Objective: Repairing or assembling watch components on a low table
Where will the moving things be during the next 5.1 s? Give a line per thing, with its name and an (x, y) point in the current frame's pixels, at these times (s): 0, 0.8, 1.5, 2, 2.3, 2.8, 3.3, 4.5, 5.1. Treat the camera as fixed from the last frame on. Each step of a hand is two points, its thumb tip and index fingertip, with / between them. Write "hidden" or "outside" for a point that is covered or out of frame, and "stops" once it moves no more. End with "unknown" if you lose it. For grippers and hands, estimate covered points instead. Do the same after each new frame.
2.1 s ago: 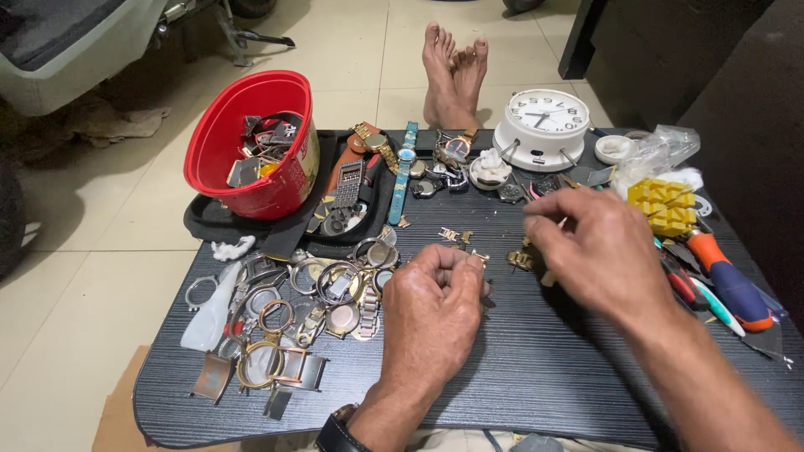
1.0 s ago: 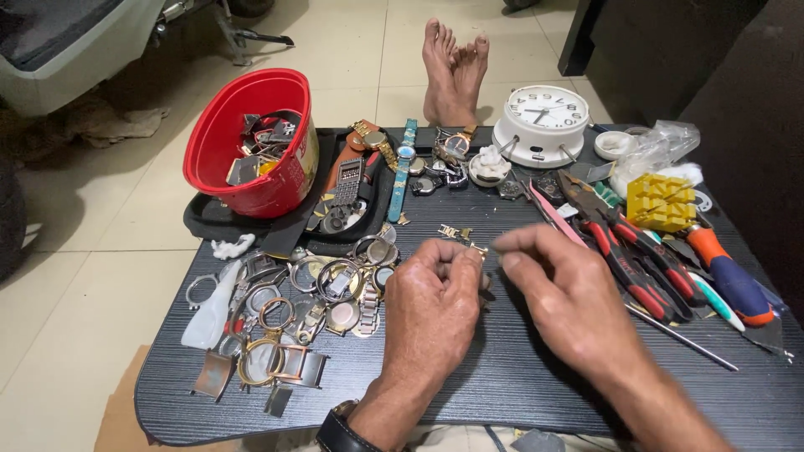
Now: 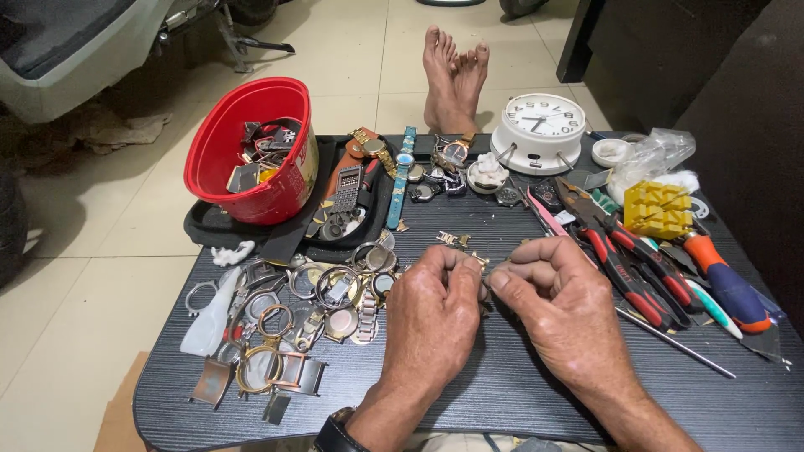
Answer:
left hand: (469, 267)/(476, 281) (475, 271)/(476, 289) (474, 270)/(475, 291) (476, 274)/(476, 289) (467, 269)/(474, 282) (471, 272)/(474, 291) (467, 268)/(474, 283) (480, 272)/(482, 283) (486, 278)/(486, 292)
right hand: (500, 285)/(510, 263) (502, 288)/(511, 270) (498, 291)/(510, 271) (501, 288)/(514, 270) (494, 284)/(484, 294) (490, 297)/(490, 293) (493, 286)/(485, 291) (504, 270)/(493, 274) (502, 278)/(494, 273)

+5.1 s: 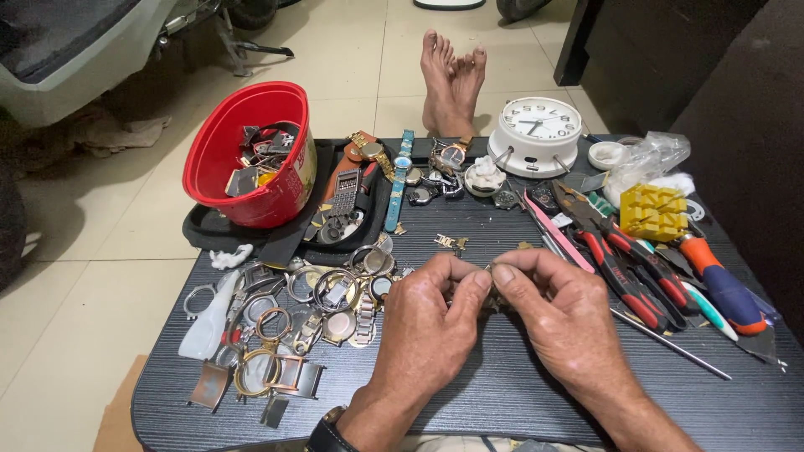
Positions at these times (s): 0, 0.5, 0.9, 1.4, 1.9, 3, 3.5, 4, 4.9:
left hand: (482, 281)/(483, 295) (473, 272)/(478, 283) stops
right hand: (499, 280)/(491, 275) (509, 280)/(499, 280) (494, 293)/(485, 296) (498, 288)/(489, 297) (497, 288)/(491, 297) (492, 289)/(485, 295) (488, 296)/(483, 295) (499, 294)/(500, 270) (489, 288)/(482, 285)

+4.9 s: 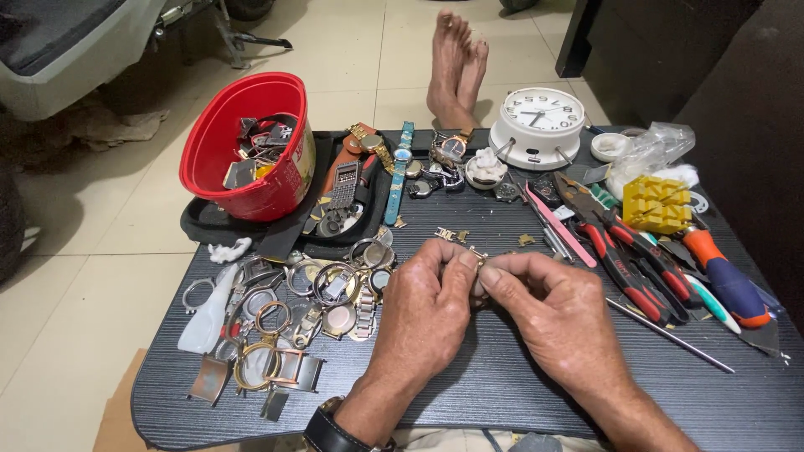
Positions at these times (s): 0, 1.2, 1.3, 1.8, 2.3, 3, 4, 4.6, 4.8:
left hand: (469, 261)/(474, 277) (471, 264)/(475, 283) (471, 265)/(477, 281) (471, 266)/(477, 285) (474, 268)/(476, 286) (473, 265)/(474, 282) (485, 275)/(483, 288) (476, 270)/(477, 287) (475, 268)/(476, 285)
right hand: (489, 282)/(481, 278) (493, 284)/(484, 286) (492, 285)/(486, 287) (496, 288)/(489, 290) (497, 286)/(492, 288) (493, 292)/(488, 293) (505, 278)/(503, 272) (509, 275)/(502, 252) (512, 268)/(512, 255)

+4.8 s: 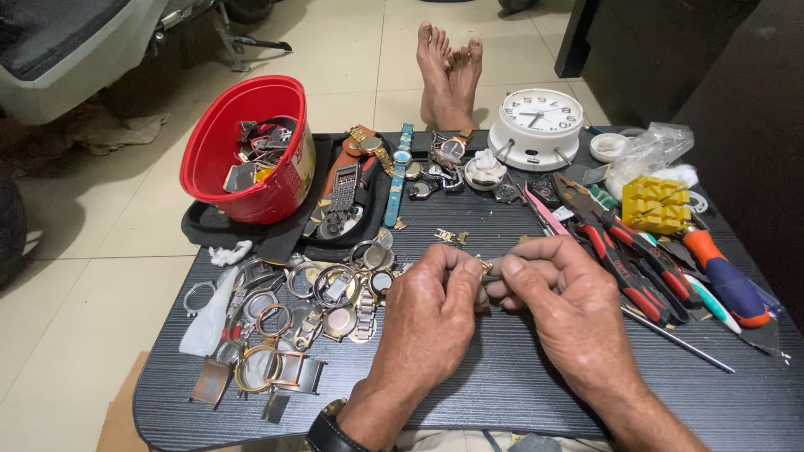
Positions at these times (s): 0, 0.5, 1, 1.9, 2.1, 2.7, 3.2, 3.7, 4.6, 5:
small watchmaker's hammer with steel handle: (638, 318) (638, 318) (638, 318) (638, 318) (638, 318) (638, 318) (638, 318) (638, 318) (638, 318) (617, 306)
left hand: (474, 269)/(474, 286) (479, 270)/(477, 287) (467, 261)/(470, 278) (464, 260)/(469, 277) (465, 260)/(471, 278) (467, 259)/(471, 277) (467, 265)/(472, 283) (466, 263)/(473, 283) (486, 282)/(486, 283) (487, 283)/(478, 287)
right hand: (511, 269)/(510, 256) (498, 283)/(496, 271) (500, 277)/(488, 273) (492, 278)/(486, 282) (496, 275)/(489, 279) (492, 278)/(486, 285) (491, 285)/(486, 290) (492, 285)/(481, 286) (500, 281)/(496, 289) (570, 288)/(572, 277)

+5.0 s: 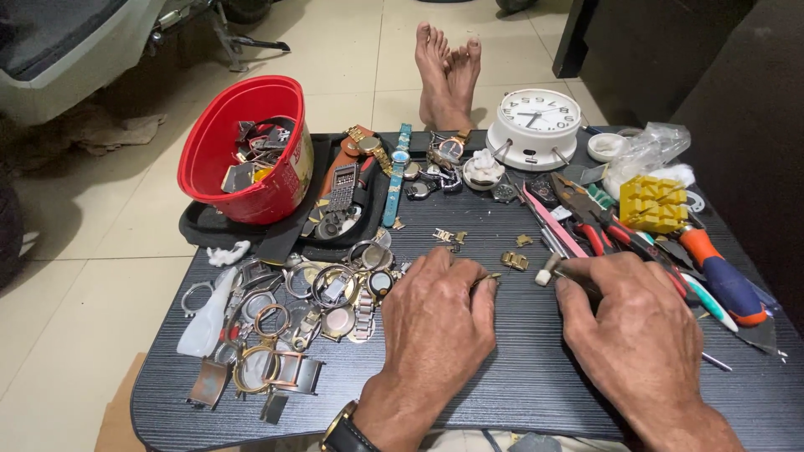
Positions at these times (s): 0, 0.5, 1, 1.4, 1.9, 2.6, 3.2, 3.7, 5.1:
small watchmaker's hammer with steel handle: (616, 305) (608, 310) (589, 324) (589, 321) (594, 319) (591, 320) (590, 324) (614, 322) (647, 328)
left hand: (486, 283)/(478, 287) (486, 290)/(478, 292) (487, 290)/(479, 288) (487, 290)/(479, 291) (489, 294)/(481, 297) (487, 292)/(480, 294) (487, 291)/(478, 294) (483, 270)/(479, 278) (496, 292)/(476, 256)
right hand: (569, 288)/(571, 276) (564, 280)/(574, 299) (540, 277)/(544, 270) (530, 276)/(536, 271) (534, 279)/(537, 269) (527, 283)/(529, 277) (527, 283)/(527, 273) (560, 278)/(556, 266) (506, 281)/(511, 260)

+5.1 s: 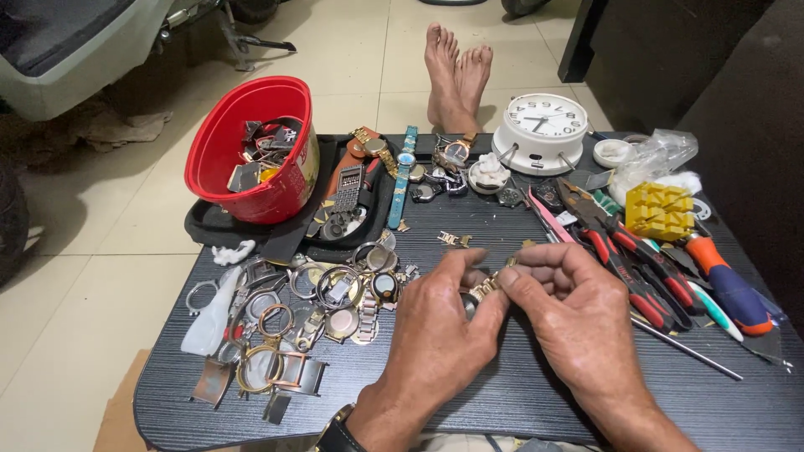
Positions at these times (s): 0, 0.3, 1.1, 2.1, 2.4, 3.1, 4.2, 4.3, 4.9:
gold metal-band wristwatch: (477, 294) (467, 275) (470, 276) (445, 267) (448, 264) (479, 297) (482, 291) stops
left hand: (499, 293)/(480, 256) (473, 282)/(474, 290) (458, 263)/(469, 269) (414, 237)/(428, 230) (410, 237)/(422, 228) (475, 293)/(473, 317) (480, 292)/(487, 305) stops
right hand: (509, 282)/(515, 261) (503, 257)/(500, 247) (501, 217)/(505, 217) (496, 327)/(482, 320) (486, 320)/(474, 315) (496, 298)/(485, 304) (507, 282)/(499, 269) (507, 282)/(496, 272) (501, 295)/(487, 276)

